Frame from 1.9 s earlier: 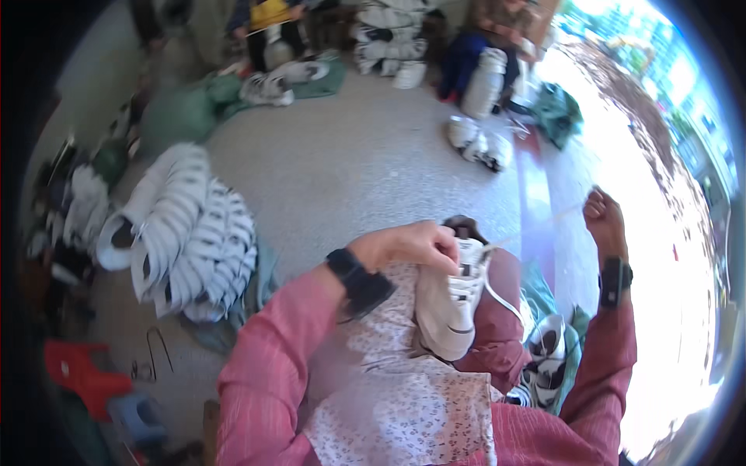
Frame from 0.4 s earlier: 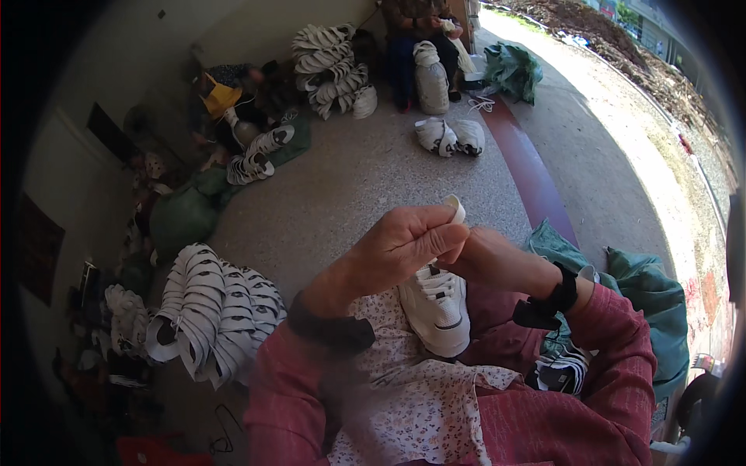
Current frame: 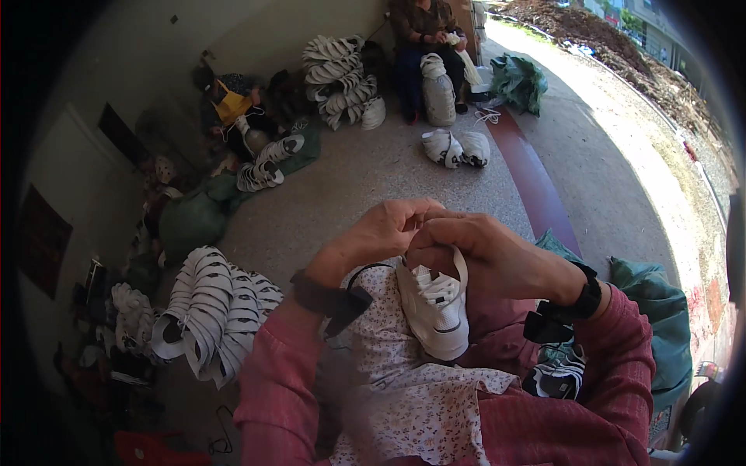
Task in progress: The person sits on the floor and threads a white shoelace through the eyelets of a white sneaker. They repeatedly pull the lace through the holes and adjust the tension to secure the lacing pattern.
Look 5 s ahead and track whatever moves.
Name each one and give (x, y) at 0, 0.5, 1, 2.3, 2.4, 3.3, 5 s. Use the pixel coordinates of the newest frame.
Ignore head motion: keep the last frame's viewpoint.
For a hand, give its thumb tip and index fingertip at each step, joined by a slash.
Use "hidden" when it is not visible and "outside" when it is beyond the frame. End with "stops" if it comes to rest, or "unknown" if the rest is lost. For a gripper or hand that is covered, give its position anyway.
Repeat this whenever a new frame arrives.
left hand: (438, 230)/(440, 223) (328, 234)/(344, 241) (295, 286)/(313, 288) (282, 299)/(292, 292) (280, 301)/(292, 293) (443, 257)/(446, 250) (445, 261)/(444, 255)
right hand: (427, 269)/(419, 256) (541, 180)/(527, 186) (539, 204)/(529, 209) (537, 180)/(529, 180) (537, 179)/(528, 181) (469, 265)/(466, 268) (467, 247)/(461, 259)

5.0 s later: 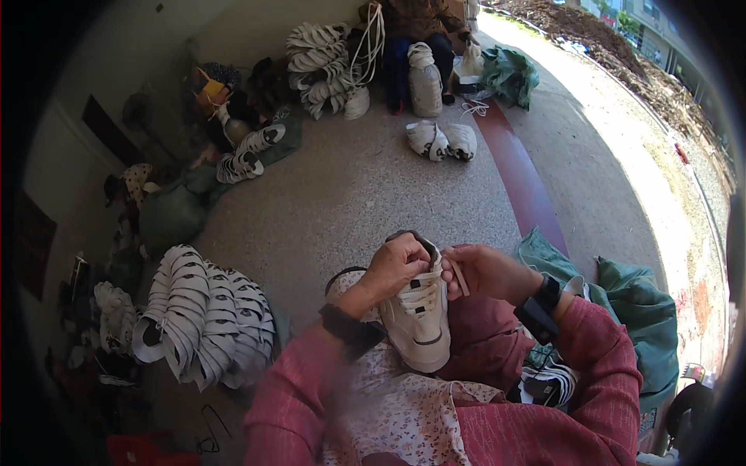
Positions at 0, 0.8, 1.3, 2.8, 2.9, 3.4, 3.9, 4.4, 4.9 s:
white shoelace: (427, 280) (409, 269) (410, 275) (391, 273) (387, 274) (378, 282) (379, 286) (410, 283) (413, 286)
left hand: (426, 266)/(425, 260) (316, 253)/(314, 253) (365, 302)/(358, 292) (251, 269)/(253, 250) (238, 277)/(239, 259) (235, 300)/(236, 278) (266, 279)/(278, 277) (382, 280)/(384, 284) (388, 277)/(383, 282)
right hand: (451, 254)/(444, 266) (455, 271)/(442, 268) (447, 268)/(448, 255) (459, 257)/(445, 237) (454, 255)/(441, 242) (412, 274)/(408, 272) (400, 275)/(402, 271) (404, 272)/(396, 266) (402, 275)/(394, 268)

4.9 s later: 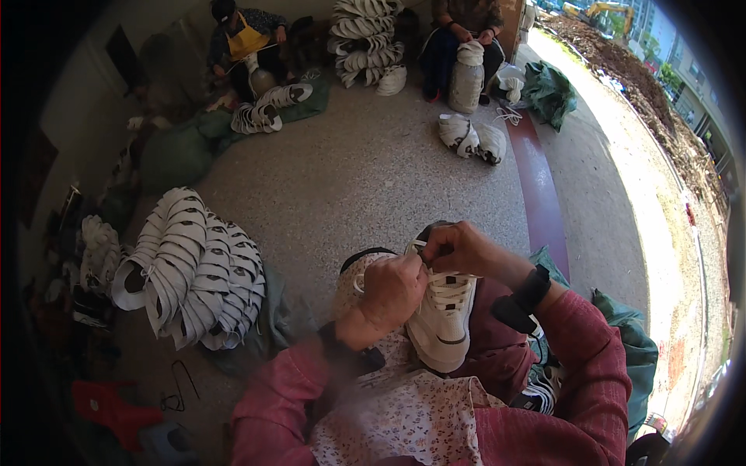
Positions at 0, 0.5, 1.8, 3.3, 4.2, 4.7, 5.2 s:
white shoelace: (445, 281) (440, 281) (445, 268) (448, 265) (451, 271) (444, 282) (452, 275)
left hand: (422, 266)/(414, 271) (419, 271)/(423, 254) (427, 281)/(419, 277) (430, 278)/(423, 270) (437, 282)/(437, 268) (422, 302)/(419, 289) (432, 296)/(423, 290)
right hand: (435, 267)/(428, 259) (438, 269)/(433, 260) (524, 189)/(522, 189) (473, 269)/(476, 260) (465, 282)/(462, 269) (470, 290)/(467, 277) (485, 280)/(480, 266)

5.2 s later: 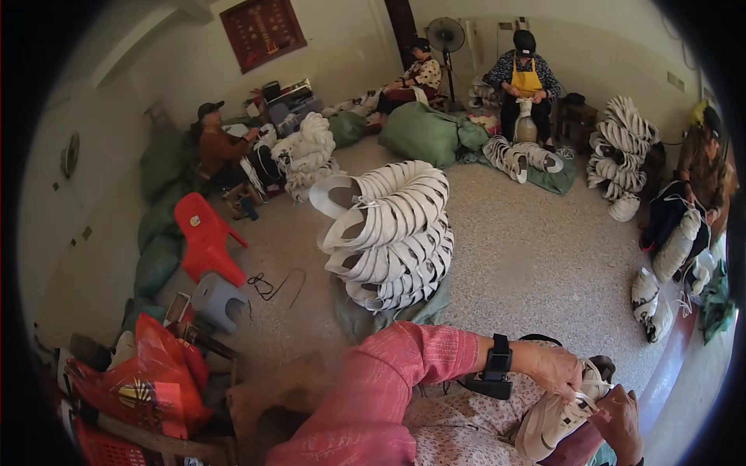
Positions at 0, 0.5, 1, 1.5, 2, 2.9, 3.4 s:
left hand: (566, 403)/(562, 394) (575, 399)/(578, 392) (570, 406)/(574, 399) (556, 399)/(566, 394) (566, 408)/(574, 400) (561, 399)/(561, 388) (554, 402)/(551, 391)

